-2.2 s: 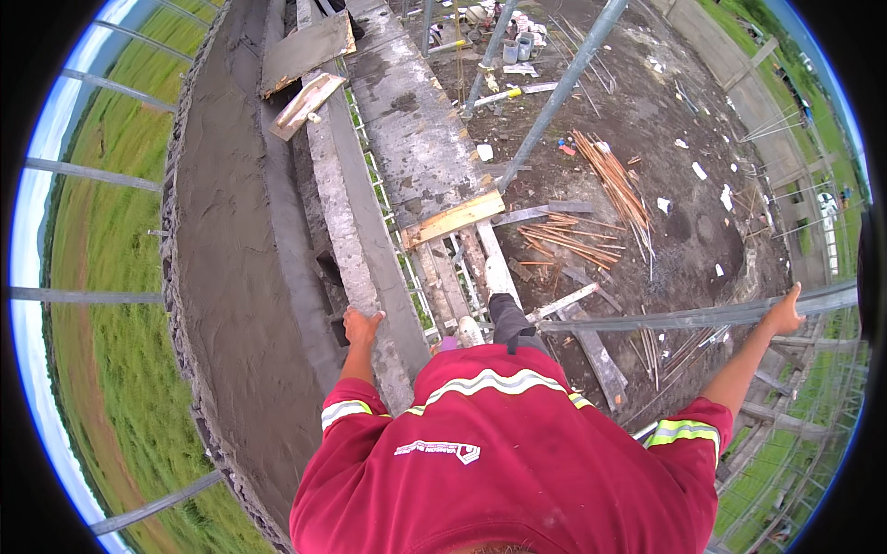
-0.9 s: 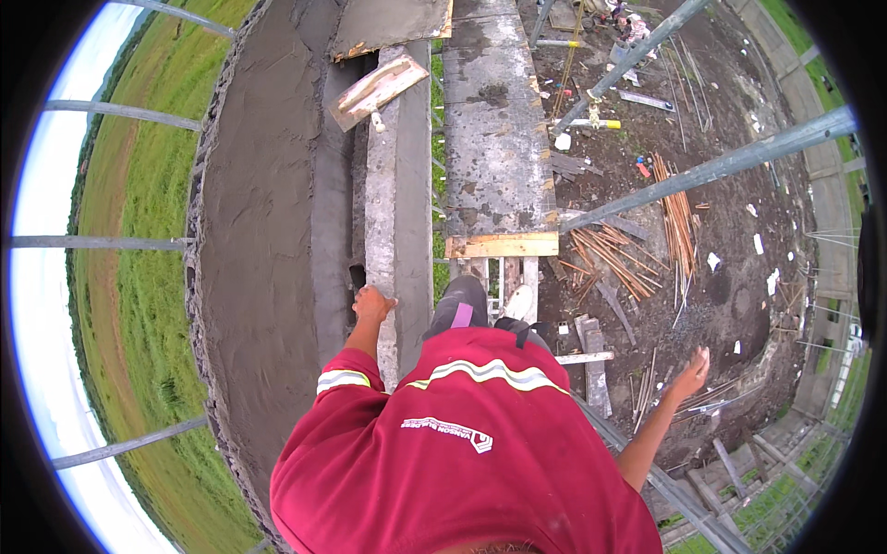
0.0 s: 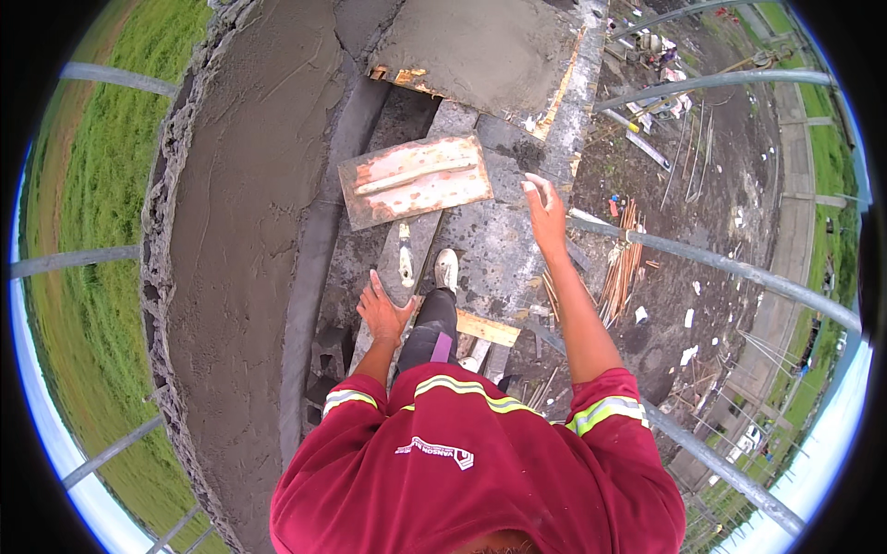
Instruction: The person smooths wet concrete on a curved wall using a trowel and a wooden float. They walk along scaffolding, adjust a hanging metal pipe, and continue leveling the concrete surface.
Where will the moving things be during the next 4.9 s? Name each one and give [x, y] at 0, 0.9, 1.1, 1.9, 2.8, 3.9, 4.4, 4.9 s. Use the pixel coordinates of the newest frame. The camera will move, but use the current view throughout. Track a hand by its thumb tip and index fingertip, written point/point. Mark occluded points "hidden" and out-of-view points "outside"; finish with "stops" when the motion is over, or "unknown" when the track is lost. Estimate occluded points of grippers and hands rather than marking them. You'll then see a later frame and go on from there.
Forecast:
rectangular wooden float: [414, 180] [471, 115] [519, 83] [529, 70] [535, 58] [567, 53] [552, 52] [592, 45]
pointed metal trowel: [405, 249] [378, 166] [414, 104] [493, 55] [489, 34] [499, 40] [504, 61] [533, 50]
left hand: [414, 300]/[370, 270] [397, 215]/[392, 216] [426, 163]/[414, 166] [467, 106]/[447, 95] [454, 88]/[439, 79] [455, 68]/[459, 92] [467, 114]/[448, 104] [507, 109]/[484, 99]
right hand: [524, 188]/[524, 177] [491, 113]/[483, 121] [527, 91]/[511, 95] [526, 69]/[510, 69] [538, 57]/[515, 56] [569, 71]/[548, 68] [568, 62]/[549, 58] [606, 42]/[589, 32]

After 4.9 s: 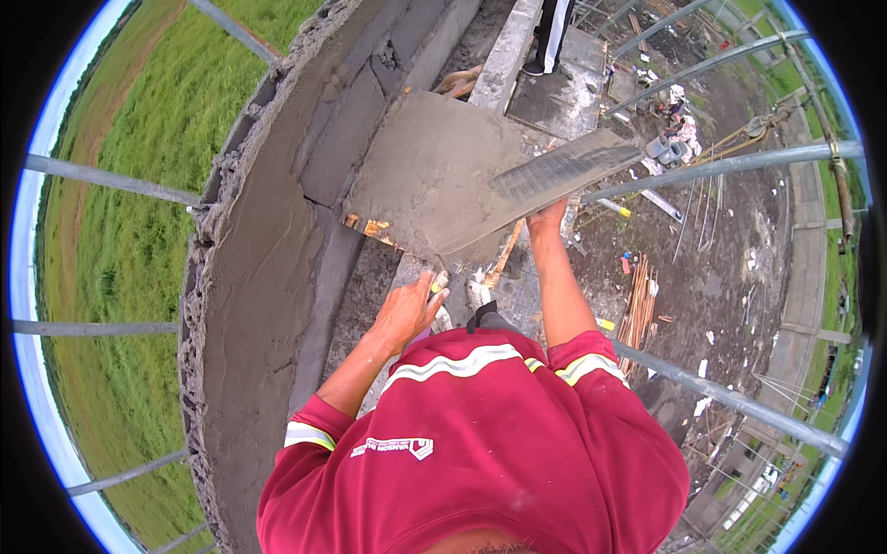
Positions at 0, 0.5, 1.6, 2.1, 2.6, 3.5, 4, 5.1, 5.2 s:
rectangular wooden float: [543, 187] [557, 183] [505, 205] [479, 226] [503, 232] [479, 240] [420, 274] [508, 231] [509, 233]
pointed metal trowel: [460, 235] [451, 209] [430, 184] [419, 197] [406, 209] [372, 223] [416, 186] [407, 209] [408, 213]
left hand: [439, 290]/[424, 274] [449, 267]/[432, 253] [418, 243]/[402, 226] [403, 250]/[389, 234] [389, 267]/[381, 252] [333, 257]/[318, 244] [369, 216]/[356, 201] [383, 255]/[370, 246] [381, 255]/[368, 247]
right hand: [563, 175]/[548, 164] [576, 182]/[556, 163] [516, 200]/[502, 207] [491, 209]/[490, 209] [517, 224]/[519, 215] [494, 239]/[498, 221] [439, 270]/[444, 248] [512, 227]/[516, 213] [512, 230]/[516, 214]

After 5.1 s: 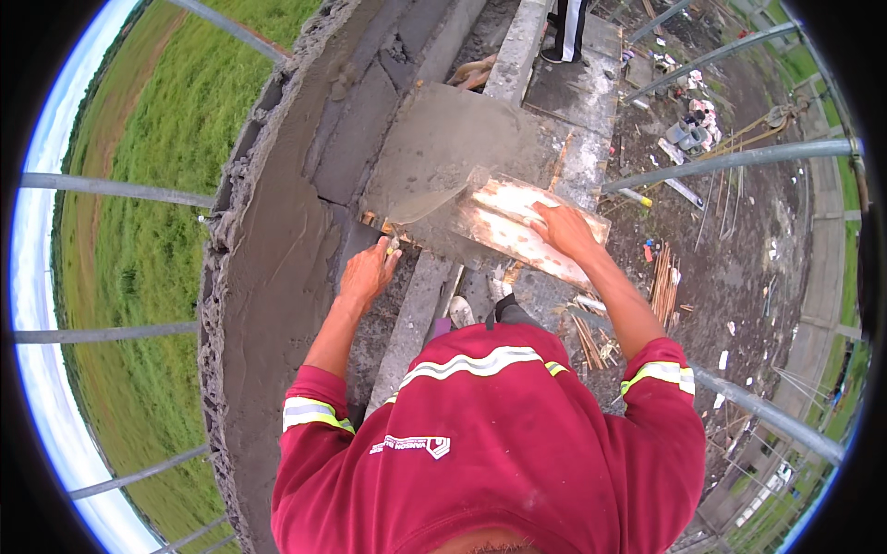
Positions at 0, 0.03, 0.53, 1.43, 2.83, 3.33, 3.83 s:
rectangular wooden float: [527, 227] [528, 230] [520, 210] [540, 208] [530, 201] [522, 203] [520, 204]
pointed metal trowel: [423, 206] [424, 211] [462, 181] [442, 260] [426, 241] [421, 260] [400, 253]
left hand: [400, 254]/[387, 245] [398, 254]/[385, 246] [419, 227]/[436, 242] [423, 306]/[412, 290] [433, 267]/[416, 265] [425, 302]/[409, 300] [421, 292]/[408, 298]
right hand: [531, 224]/[535, 208] [531, 226]/[534, 210] [525, 210]/[510, 214] [551, 201]/[534, 201] [537, 192]/[524, 203] [529, 195]/[516, 205] [525, 194]/[513, 205]

